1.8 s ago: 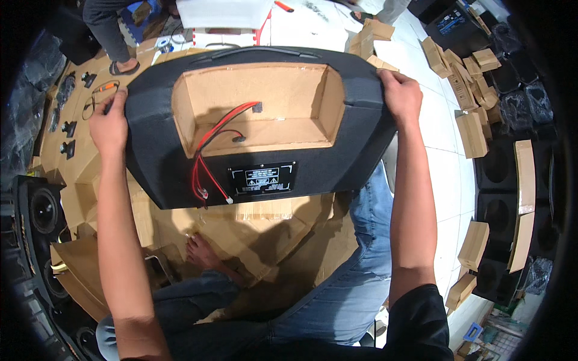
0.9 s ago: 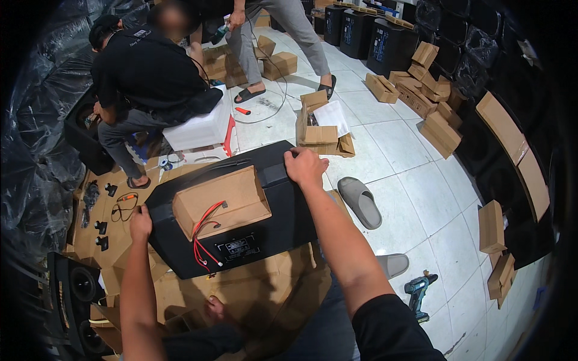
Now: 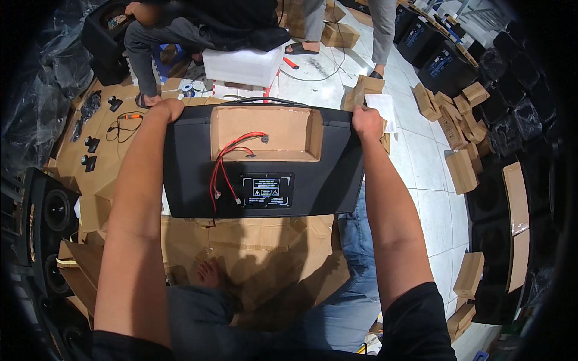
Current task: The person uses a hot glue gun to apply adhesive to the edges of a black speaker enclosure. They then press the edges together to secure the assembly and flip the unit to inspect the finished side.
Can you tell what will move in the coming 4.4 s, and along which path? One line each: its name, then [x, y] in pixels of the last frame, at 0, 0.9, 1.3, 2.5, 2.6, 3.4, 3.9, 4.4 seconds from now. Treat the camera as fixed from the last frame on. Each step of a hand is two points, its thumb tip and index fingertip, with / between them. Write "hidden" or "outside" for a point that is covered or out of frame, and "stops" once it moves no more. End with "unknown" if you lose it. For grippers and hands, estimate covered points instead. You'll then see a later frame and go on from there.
left hand: [173, 110]/[172, 110] [196, 94]/[186, 98] stops
right hand: [358, 108]/[361, 114] [356, 105]/[360, 107] [358, 109]/[360, 107] [336, 115]/[345, 105] [336, 117]/[347, 106] [336, 144]/[351, 128] [333, 112]/[342, 104] [335, 115]/[343, 106]

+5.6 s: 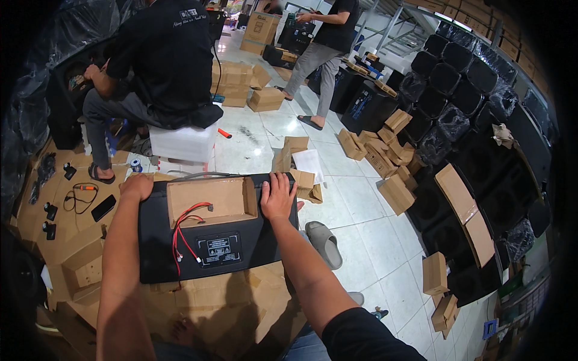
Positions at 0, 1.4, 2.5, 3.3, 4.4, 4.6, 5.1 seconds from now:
black speaker enclosure with open recess and red wires: [215, 228] [206, 221] [218, 260] [231, 304] stops
left hand: [149, 176]/[143, 179] [139, 171]/[132, 174] [169, 254]/[146, 209] [135, 321]/[124, 305] outside outside outside

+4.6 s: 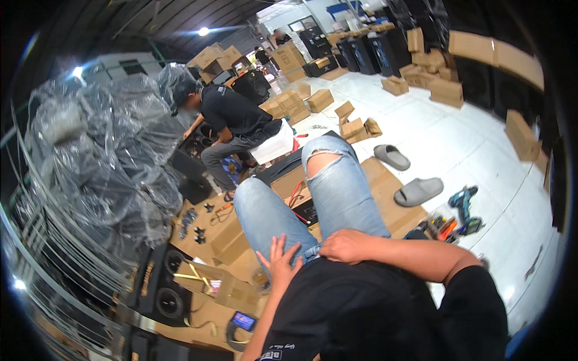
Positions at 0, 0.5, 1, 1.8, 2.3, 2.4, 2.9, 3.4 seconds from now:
left hand: [300, 260]/[296, 245] [292, 248]/[268, 233] [314, 253]/[313, 244] [315, 252]/[314, 244] [316, 250]/[316, 242] [315, 251]/[315, 242] [314, 259]/[310, 246] [236, 324]/[242, 325]
right hand: [328, 260]/[326, 254] [310, 255]/[312, 251] [322, 252]/[318, 251] [321, 250]/[317, 249] [326, 245]/[322, 245] [325, 246]/[321, 245] [323, 247]/[319, 248] [324, 249]/[321, 251]

